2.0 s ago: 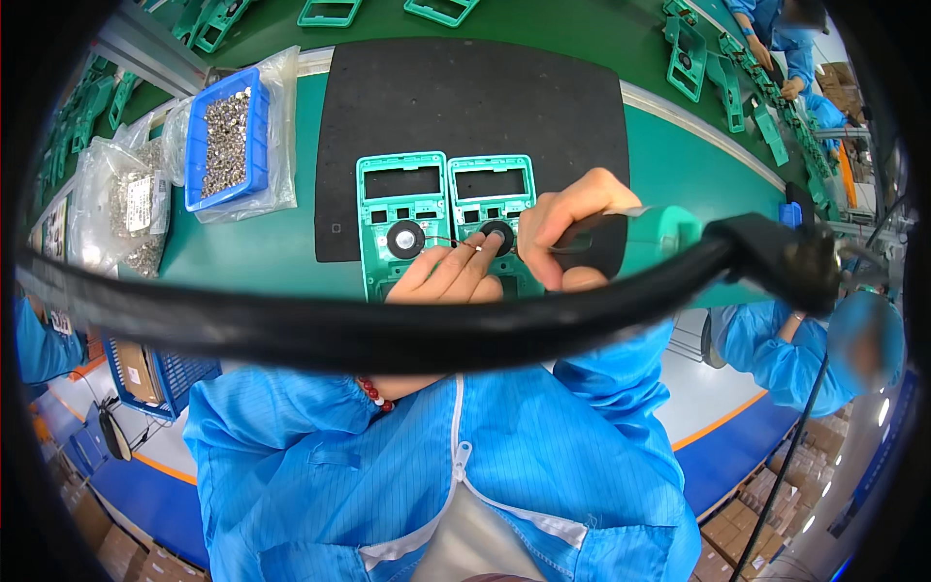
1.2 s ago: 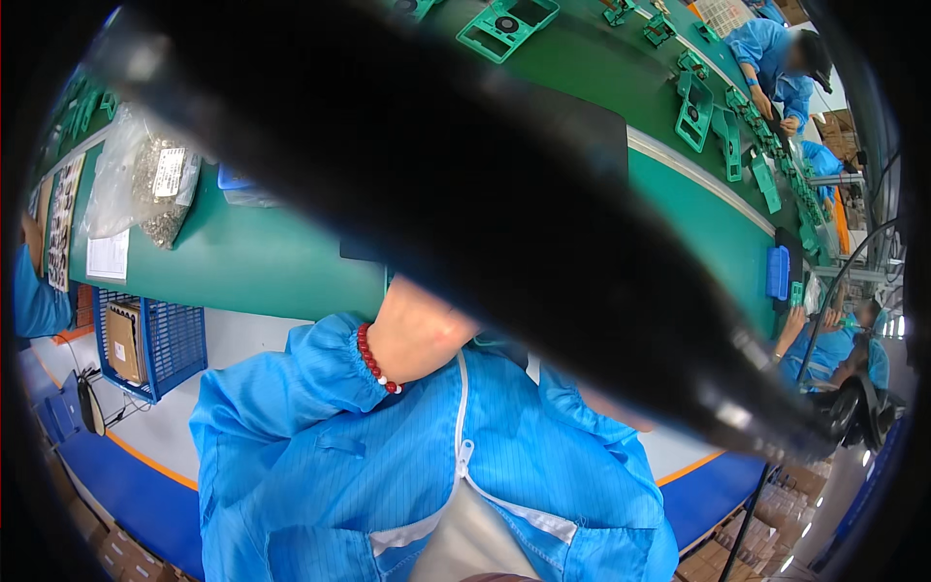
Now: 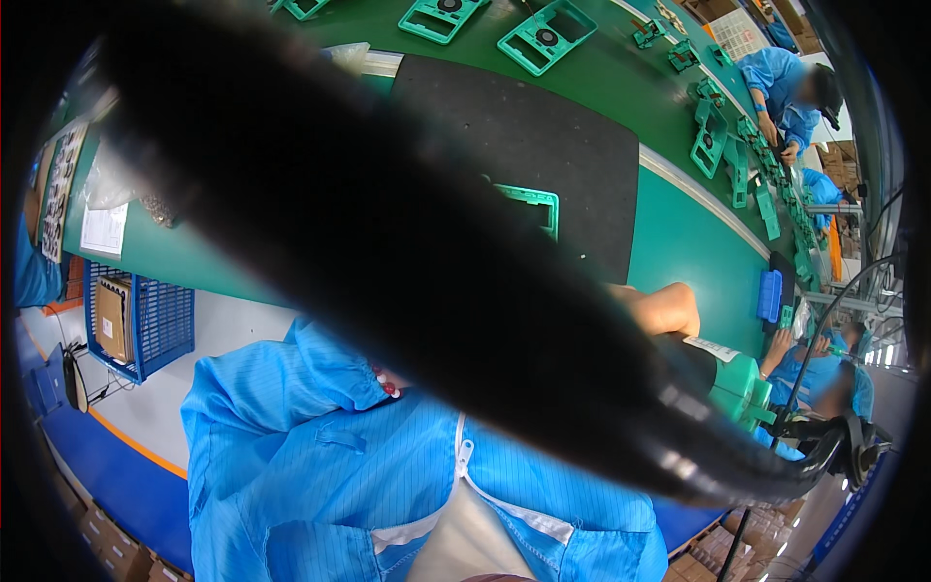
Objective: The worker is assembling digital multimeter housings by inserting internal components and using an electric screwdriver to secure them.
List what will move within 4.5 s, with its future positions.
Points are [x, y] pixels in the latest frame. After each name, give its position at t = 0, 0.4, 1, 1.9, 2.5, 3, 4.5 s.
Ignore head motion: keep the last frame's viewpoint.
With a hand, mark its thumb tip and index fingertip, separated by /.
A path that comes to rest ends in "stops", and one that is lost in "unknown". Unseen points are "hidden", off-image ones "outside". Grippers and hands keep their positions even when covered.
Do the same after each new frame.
green and black electric screwdriver: [706, 375] [710, 387] [706, 332] [650, 248] [705, 283] [712, 262] [717, 305]
green multimeter housing: hidden [455, 224] [430, 253] [433, 247] [437, 244] stops
green multimeter housing: [529, 221] [529, 261] [523, 260] [513, 263] [516, 264] stops
left hand: [514, 324]/[519, 306] [522, 321]/[524, 309] [520, 321]/[529, 267] [503, 320]/[516, 270] [507, 324]/[528, 280] [294, 131]/[287, 124] [504, 292]/[511, 275]
right hand: [597, 460]/[626, 337] [614, 475]/[632, 349] [646, 394]/[629, 285] [614, 245]/[596, 213] [657, 302]/[682, 220] [681, 265]/[716, 220] [633, 301]/[624, 239]

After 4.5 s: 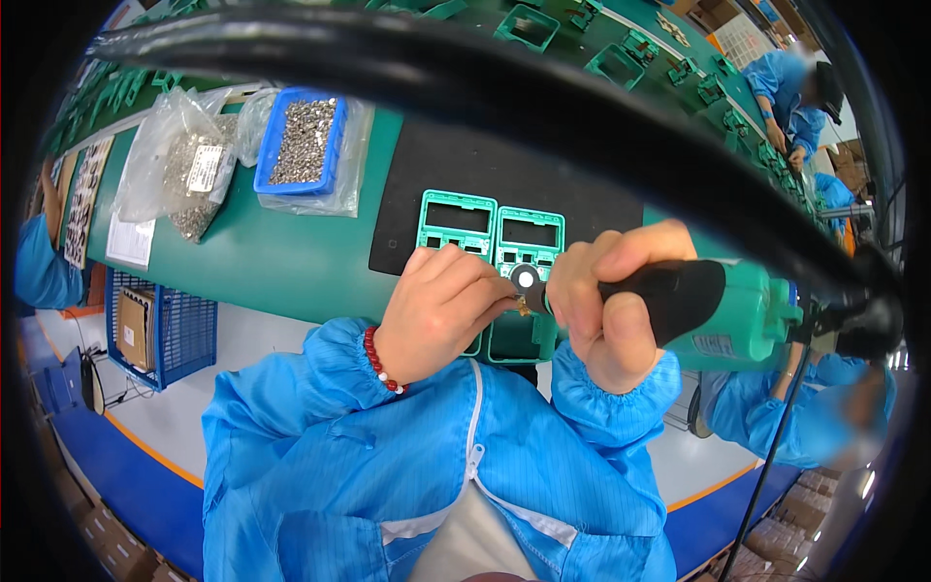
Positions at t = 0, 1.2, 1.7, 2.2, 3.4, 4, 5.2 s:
green and black electric screwdriver: [695, 306] [683, 330] [669, 308] [606, 266] [807, 237] stops
green multimeter housing: [451, 262] [451, 262] [451, 262] [455, 269] [450, 268] [529, 301] [718, 152]
green multimeter housing: [525, 279] [525, 279] [524, 279] [528, 280] [525, 282] [597, 298] [734, 170]
left hand: [507, 309]/[511, 292] [511, 324]/[515, 296] [516, 326]/[509, 268] [489, 372]/[499, 324] [491, 364]/[503, 314] [445, 296]/[456, 271] [407, 45]/[407, 29]
right hand: [604, 304]/[603, 249] [599, 375]/[618, 283] [600, 315]/[597, 256] [556, 266]/[554, 236] [662, 297]/[722, 234] [524, 386]/[558, 375] [651, 231]/[668, 211]

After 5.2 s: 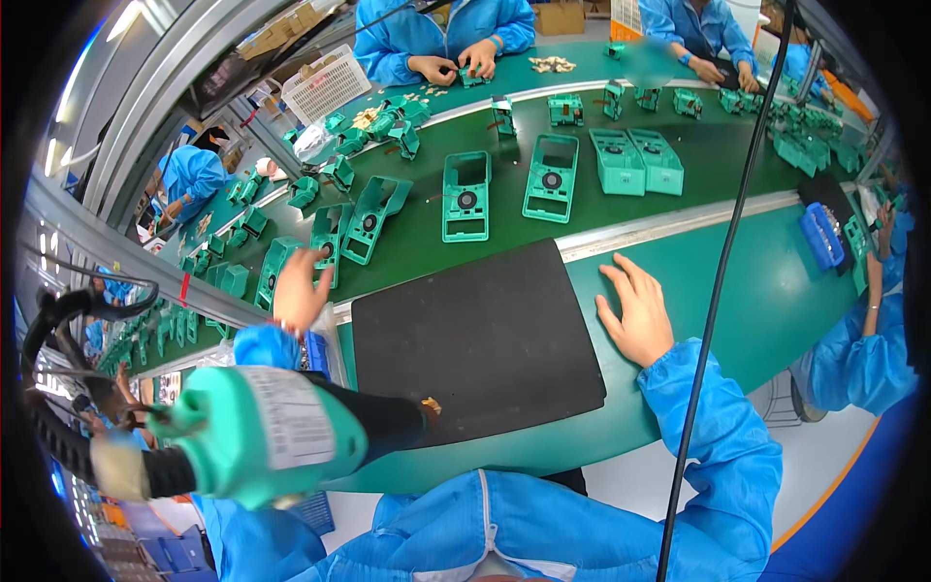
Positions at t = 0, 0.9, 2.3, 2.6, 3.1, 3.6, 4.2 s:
green multimeter housing: [329, 244] [355, 213] [439, 439] [438, 445] [448, 446] [461, 443] [422, 438]
green multimeter housing: [372, 220] [379, 220] [489, 438] [488, 425] stops
left hand: [331, 270]/[325, 255] [374, 203]/[358, 202] [461, 489]/[461, 485] [460, 498]/[481, 487] [458, 513]/[475, 502] [455, 516]/[461, 506] [323, 399]/[323, 383]
right hand: [606, 300]/[610, 270] [593, 304]/[601, 274] [595, 284]/[599, 257] [604, 285]/[607, 261] [604, 282]/[603, 255] [610, 287]/[611, 262] [613, 284]/[611, 259]

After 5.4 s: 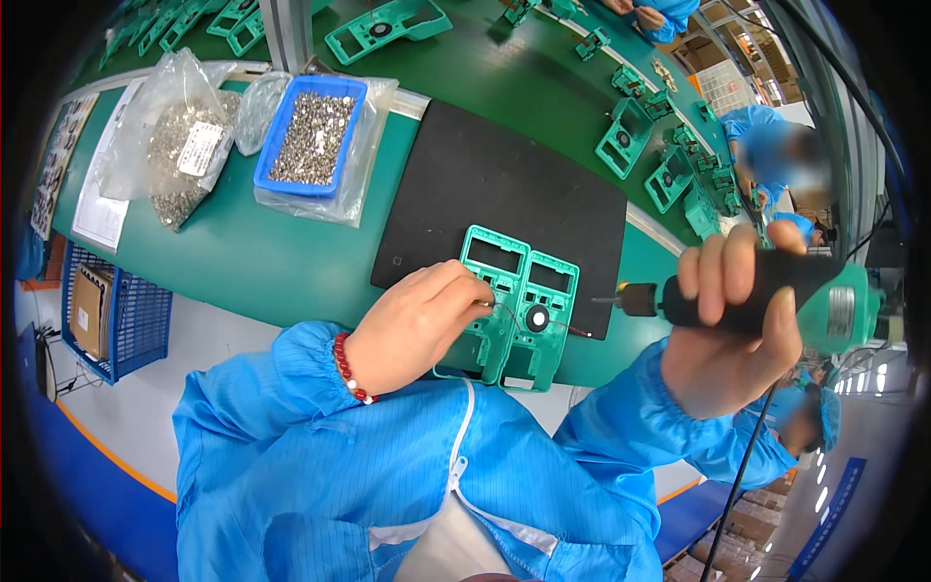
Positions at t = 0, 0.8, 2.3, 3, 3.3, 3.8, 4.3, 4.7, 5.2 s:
green and black electric screwdriver: [764, 298] [642, 375] [592, 327] [617, 373] [615, 383] [608, 387] [612, 382] [626, 340] [624, 315]
left hand: [475, 314]/[485, 299] [486, 347]/[492, 324] [413, 238]/[407, 224] [469, 340]/[476, 322] [472, 344]/[477, 327] [480, 356]/[484, 334] [485, 354]/[488, 337] [485, 342]/[498, 286] [308, 153]/[298, 148]
right hand: [802, 306]/[777, 201] [655, 450]/[615, 339] [552, 342]/[555, 299] [624, 427]/[597, 343] [581, 462]/[595, 360] [592, 467]/[594, 363] [632, 454]/[609, 350] [630, 406]/[643, 271] [597, 298]/[593, 280]

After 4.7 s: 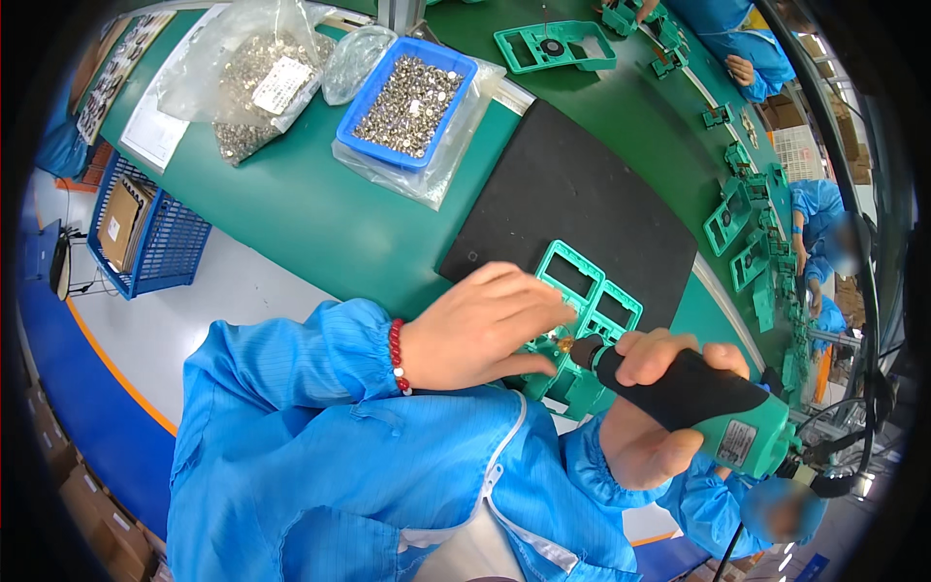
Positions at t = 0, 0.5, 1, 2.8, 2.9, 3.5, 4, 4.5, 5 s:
green and black electric screwdriver: [698, 400] [694, 372] [678, 351] [672, 422] [671, 423] [679, 368] [654, 331] [643, 326] [659, 339]
green multimeter housing: [550, 313] [550, 313] [550, 313] [538, 311] [537, 311] [532, 319] [532, 319] [541, 308] [541, 313]
left hand: [540, 358]/[570, 306] [394, 117]/[384, 109] [433, 139]/[424, 124] [536, 354]/[533, 340] [534, 352]/[532, 339] [394, 115]/[388, 107] [474, 253]/[469, 238] [510, 375]/[518, 362] [517, 373]/[529, 358]
right hand: [687, 465]/[725, 335] [675, 348]/[672, 328] [659, 334]/[654, 317] [651, 443]/[655, 395] [648, 441]/[652, 394] [658, 340]/[669, 311] [621, 296]/[635, 278] [584, 293]/[613, 278] [628, 337]/[644, 266]

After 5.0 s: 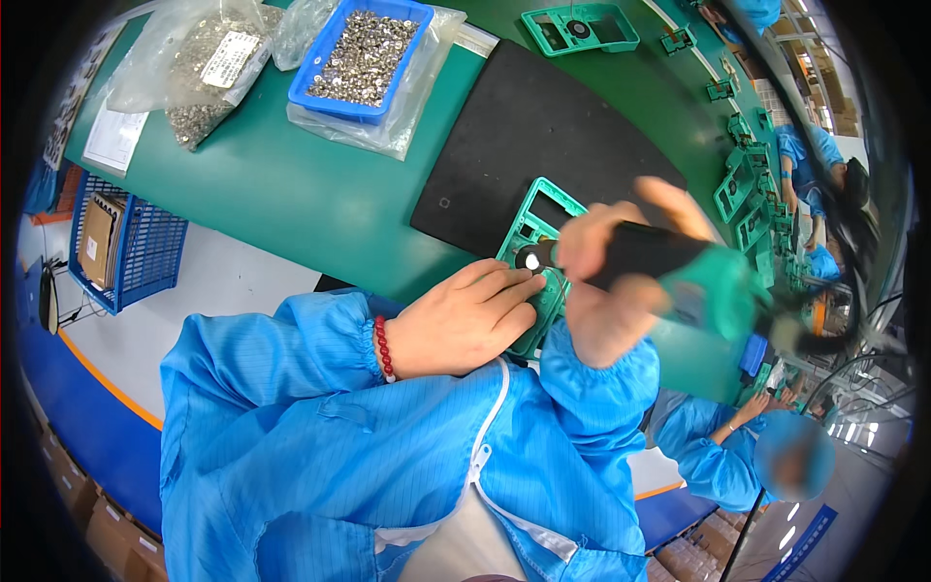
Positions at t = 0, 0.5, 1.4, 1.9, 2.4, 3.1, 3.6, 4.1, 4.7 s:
green and black electric screwdriver: [662, 274] [716, 402] [706, 418] [733, 402] [712, 358] [704, 341] [734, 391] [729, 395] [747, 394]
green multimeter housing: [584, 289] [584, 289] [584, 289] [584, 289] [580, 284] [587, 287] [592, 290] [608, 300] [608, 300]
left hand: [508, 327]/[520, 310] [532, 327]/[536, 313] [541, 338]/[553, 325] [553, 363]/[573, 323] [530, 361]/[540, 351] [533, 367]/[543, 357] [542, 369]/[569, 350] [349, 82]/[351, 68] [536, 280]/[553, 272]
right hand: [627, 272]/[636, 196] [715, 435]/[710, 366] [678, 466]/[694, 380] [726, 409]/[722, 353] [701, 351]/[695, 313] [671, 317]/[668, 297] [731, 387]/[725, 343] [723, 385]/[719, 349] [743, 396]/[727, 344]

